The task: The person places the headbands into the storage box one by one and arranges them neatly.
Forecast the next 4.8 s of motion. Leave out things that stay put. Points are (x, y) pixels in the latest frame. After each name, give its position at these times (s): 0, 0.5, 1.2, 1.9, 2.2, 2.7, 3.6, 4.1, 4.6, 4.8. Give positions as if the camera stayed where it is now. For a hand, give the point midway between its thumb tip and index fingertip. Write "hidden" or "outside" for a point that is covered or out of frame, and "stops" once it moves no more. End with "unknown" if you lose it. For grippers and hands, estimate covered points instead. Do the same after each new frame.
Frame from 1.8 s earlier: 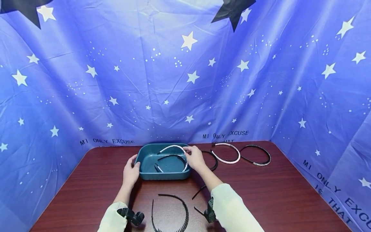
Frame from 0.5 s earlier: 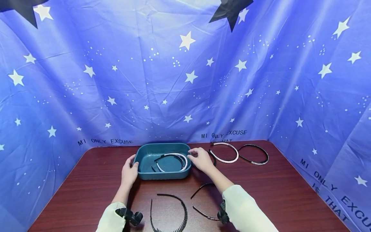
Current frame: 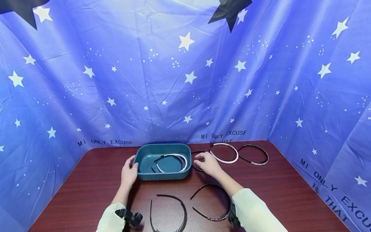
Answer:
black headband with pink decoration: (211, 202) (211, 202) (211, 202) (211, 202) (211, 202) (212, 203) (212, 192) (209, 185) (204, 177) (202, 173)
right hand: (197, 161) (205, 167) (214, 177) (221, 188) (222, 191) (223, 191) (224, 181) (222, 174) (218, 166) (216, 162)

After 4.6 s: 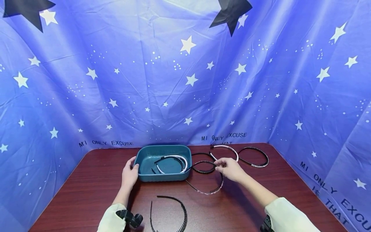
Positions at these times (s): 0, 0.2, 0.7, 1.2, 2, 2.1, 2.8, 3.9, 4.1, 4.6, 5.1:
black headband with pink decoration: (205, 178) (202, 174) (195, 167) (189, 162) (178, 160) (177, 160) (175, 159) (173, 161) (174, 164) stops
right hand: (218, 168) (216, 164) (208, 157) (204, 154) (193, 153) (192, 152) (190, 151) (188, 153) (189, 154) (193, 161) (196, 169)

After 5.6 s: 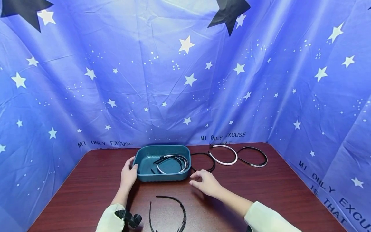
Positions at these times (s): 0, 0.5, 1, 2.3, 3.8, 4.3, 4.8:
black toothed headband: (168, 215) (168, 215) (168, 215) (173, 218) (189, 201) (191, 194) (192, 186)
right hand: (193, 181) (187, 197) (182, 207) (187, 205) (199, 185) (202, 178) (202, 171)

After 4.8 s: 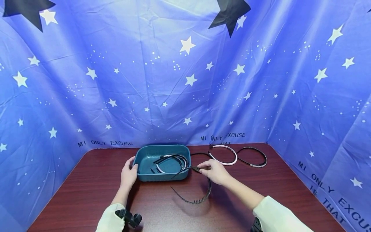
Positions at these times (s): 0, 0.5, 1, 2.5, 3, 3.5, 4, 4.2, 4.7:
black toothed headband: (192, 186) (189, 179) (186, 174) (175, 158) (174, 157) (173, 158) (172, 159) (172, 159) (171, 163)
right hand: (202, 171) (198, 165) (195, 160) (185, 145) (186, 144) (184, 146) stops

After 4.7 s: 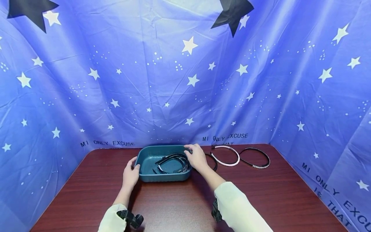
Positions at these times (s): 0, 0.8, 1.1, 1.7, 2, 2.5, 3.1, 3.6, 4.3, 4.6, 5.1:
right hand: (187, 149) (208, 151) (217, 152) (243, 157) (250, 160) (258, 163) (259, 165) (259, 169) (260, 171) (260, 169) (257, 166)

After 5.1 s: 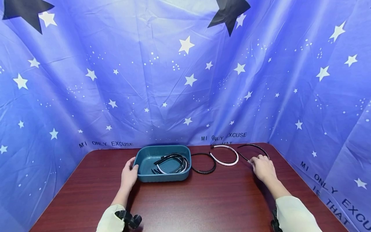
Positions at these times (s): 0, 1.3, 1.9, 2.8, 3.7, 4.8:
black headband with silver decoration: (253, 155) (230, 154) (221, 153) (210, 152) (197, 153) (183, 156)
right hand: (255, 165) (234, 163) (225, 163) (213, 163) (200, 165) (185, 167)

